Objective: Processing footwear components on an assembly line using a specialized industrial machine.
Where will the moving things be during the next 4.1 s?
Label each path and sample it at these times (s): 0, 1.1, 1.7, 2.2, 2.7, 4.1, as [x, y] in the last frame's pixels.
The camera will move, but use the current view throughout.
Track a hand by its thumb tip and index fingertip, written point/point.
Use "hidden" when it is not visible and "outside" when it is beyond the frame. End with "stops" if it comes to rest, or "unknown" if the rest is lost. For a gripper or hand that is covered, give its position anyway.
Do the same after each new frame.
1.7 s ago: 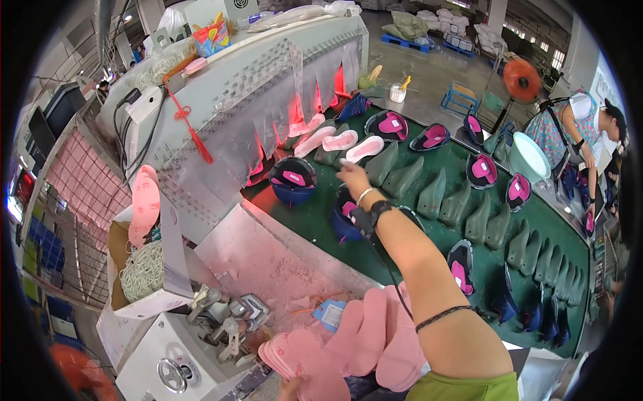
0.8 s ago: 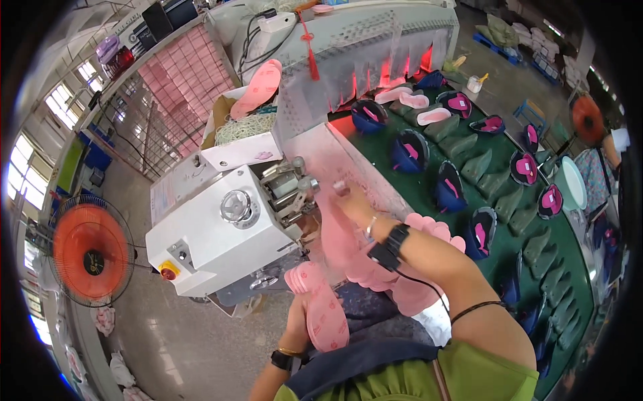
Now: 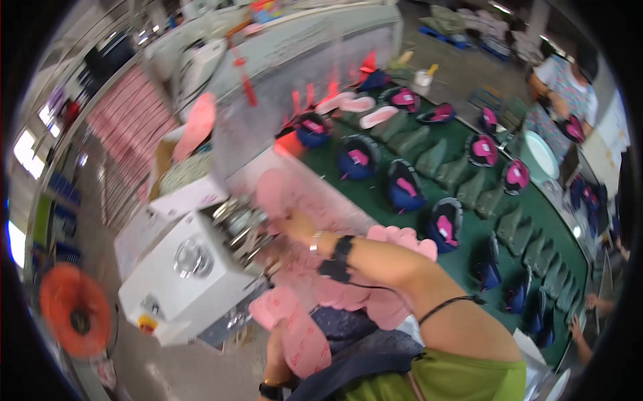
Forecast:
stack of pink printed insoles: [293, 329] [301, 310] [301, 346] [302, 340] [312, 315] [305, 357]
pink insole: [271, 195] [397, 122] stops
pink insole: hidden [304, 285] [283, 220] [279, 219] [403, 144] [421, 140]
left hand: [282, 322]/[296, 317] [296, 300]/[303, 290] [293, 340]/[310, 327] [292, 335]/[301, 327] [300, 317]/[311, 311] [294, 352]/[315, 341]
right hand: [275, 219]/[285, 219] [322, 298]/[316, 294] [305, 233]/[303, 215] [289, 225]/[296, 226] [392, 154]/[396, 155] [327, 236]/[325, 221]

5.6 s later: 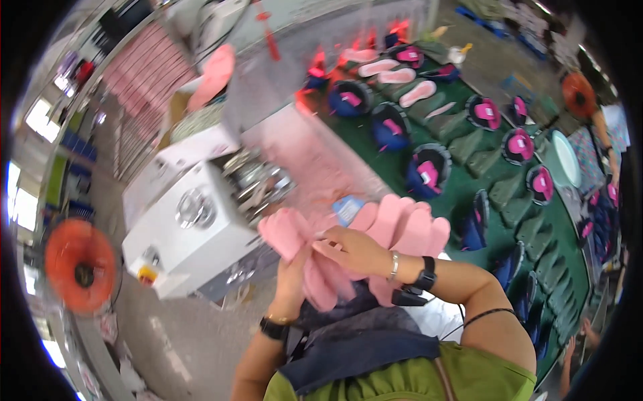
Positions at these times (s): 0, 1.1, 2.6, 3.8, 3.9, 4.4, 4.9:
stack of pink printed insoles: [296, 253] [283, 292] [310, 275] [288, 308] [288, 308] [295, 307] [307, 299]
pink insole: [332, 271] [292, 192] [452, 116] stops
pink insole: hidden hidden hidden [308, 200] [307, 212] [341, 137] [476, 136]
left hand: [306, 248]/[310, 242] [274, 285]/[294, 280] [302, 276]/[313, 272] [272, 295]/[294, 283] [272, 295]/[291, 283] [280, 294]/[294, 287] [300, 291]/[310, 283]
right hand: [322, 243]/[322, 240] [299, 187]/[310, 182] [428, 121]/[434, 116] [343, 180]/[343, 171] [335, 191]/[338, 185] [329, 155]/[335, 162] [463, 140]/[467, 139]

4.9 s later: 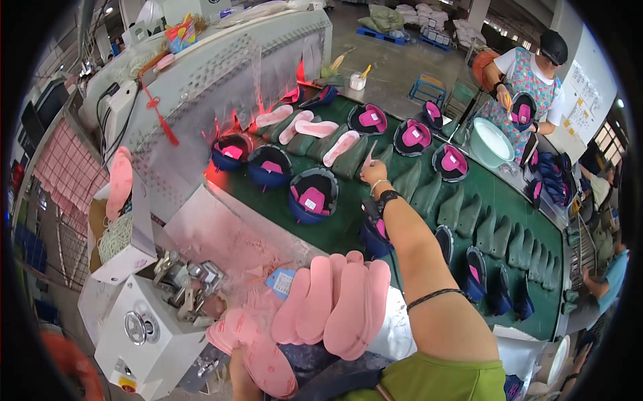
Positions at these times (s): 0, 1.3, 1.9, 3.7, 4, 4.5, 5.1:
stack of pink printed insoles: [253, 351] [262, 383] [263, 387] [276, 361] [274, 359] outside outside
pink insole: [369, 157] [354, 150] stops
pink insole: hidden [224, 283] [247, 320] [379, 160] stops
pink insole: hidden hidden hidden hidden hidden [239, 324] [232, 306]
left hand: [244, 345]/[251, 336] [241, 372]/[263, 362] [240, 375]/[259, 364] [274, 372]/[275, 360] [275, 364]/[279, 355] [262, 397]/[287, 399] [262, 399]/[288, 391]
right hand: [360, 165]/[365, 162] [254, 285]/[253, 268] [275, 315]/[285, 316] [355, 173]/[358, 166] [294, 343]/[302, 335] [246, 296]/[247, 275] [254, 289]/[263, 283]

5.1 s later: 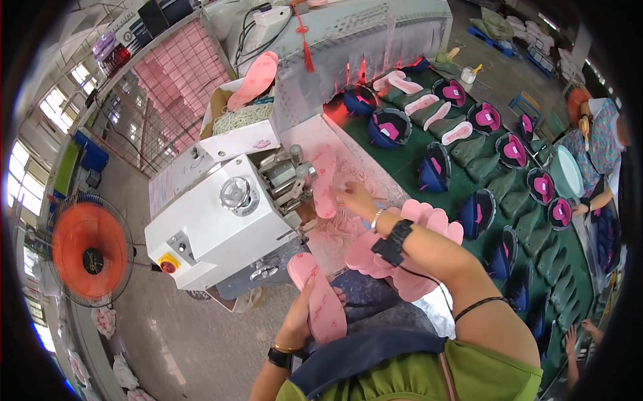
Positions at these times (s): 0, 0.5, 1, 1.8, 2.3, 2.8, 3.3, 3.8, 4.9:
stack of pink printed insoles: [318, 297] [320, 284] [329, 277] [324, 288] [324, 296] [314, 304] [327, 295] [334, 283] [331, 326]
pink insole: [323, 183] [422, 129] [482, 149] [482, 149] [482, 149] [482, 149] [482, 149] [480, 146] [476, 135]
pink insole: hidden hidden hidden [352, 233] [332, 164] [320, 156] [484, 154] [488, 158] [488, 158]
left hand: [308, 278]/[331, 282] [309, 267]/[330, 272] [318, 266]/[328, 264] [317, 273]/[326, 269] [312, 281]/[323, 278] [300, 289]/[312, 285] [318, 275]/[330, 273] [322, 278]/[331, 277] [314, 304]/[342, 307]
right hand: [337, 189]/[343, 190] [408, 145]/[408, 147] [451, 151]/[453, 149] [348, 221]/[349, 211] [359, 194]/[359, 179] [325, 182]/[330, 185] [465, 164]/[473, 164] [464, 158]/[466, 158] [351, 229]/[351, 226]

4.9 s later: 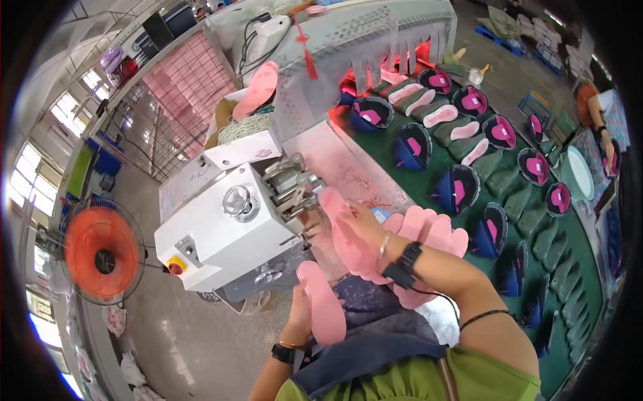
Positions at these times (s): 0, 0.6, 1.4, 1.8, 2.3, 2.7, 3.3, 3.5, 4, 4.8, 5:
stack of pink printed insoles: [323, 302] [324, 302] [331, 306] [340, 301] [335, 295] [332, 323] [321, 323] [312, 327] [337, 316] [339, 314] [329, 335]
pink insole: [344, 229] [351, 214] [483, 160] [501, 155] stops
pink insole: hidden hidden hidden hidden [366, 290] [347, 227] [336, 218] [329, 173] [507, 173] stops
pink insole: hidden hidden hidden hidden hidden hidden hidden hidden hidden [373, 294] [356, 263]
left hand: [307, 280]/[333, 285] [306, 291]/[333, 291] [322, 289]/[341, 293] [331, 283]/[345, 286] [330, 278]/[340, 276] [318, 300]/[341, 304] [308, 304]/[329, 305] [303, 308]/[324, 309] [331, 297]/[344, 296] [337, 301]/[346, 297] [323, 312]/[339, 311]
right hand: [341, 213]/[342, 212] [353, 196]/[355, 185] [463, 171]/[466, 171] [473, 161]/[476, 156] [358, 277]/[357, 271] [343, 214]/[347, 197] [346, 211]/[354, 207] [327, 194]/[333, 196] [482, 184]/[488, 185] [366, 287]/[370, 276] [355, 250]/[358, 235]

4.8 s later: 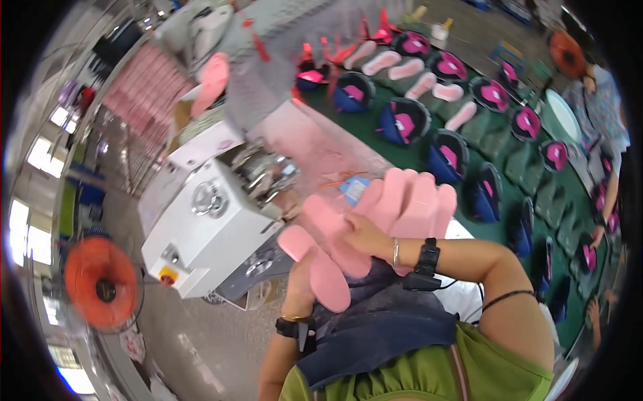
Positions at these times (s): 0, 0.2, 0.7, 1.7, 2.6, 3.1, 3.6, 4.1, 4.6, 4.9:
stack of pink printed insoles: [318, 268] [313, 290] [313, 288] [317, 279] [315, 289] [319, 294] [305, 301] [318, 289] [351, 282] [373, 284]
pink insole: [337, 236] [317, 212] [294, 143] [491, 122] [485, 116] stops
pink insole: hidden hidden hidden hidden [330, 216] [296, 152] [285, 142] [495, 122] [501, 139] [501, 139]
stack of plain pink insoles: [417, 216] [417, 216] [417, 216] [417, 216] [417, 216] [417, 216] [417, 216] [417, 216] [417, 216] [439, 242]
left hand: [312, 254]/[320, 250] [301, 268]/[318, 266] [297, 269]/[321, 267] [304, 259]/[317, 254] [297, 265]/[324, 263] [304, 277]/[330, 274] [288, 286]/[304, 282] [304, 269]/[321, 265] [346, 257]/[366, 264] [379, 266]/[388, 275]
right hand: [336, 236]/[338, 225] [320, 204]/[321, 190] [330, 164]/[331, 150] [470, 135]/[475, 133] [331, 212]/[332, 198] [338, 170]/[335, 156] [297, 167]/[300, 167] [468, 138]/[473, 138] [454, 165]/[455, 172] [436, 212]/[447, 207]

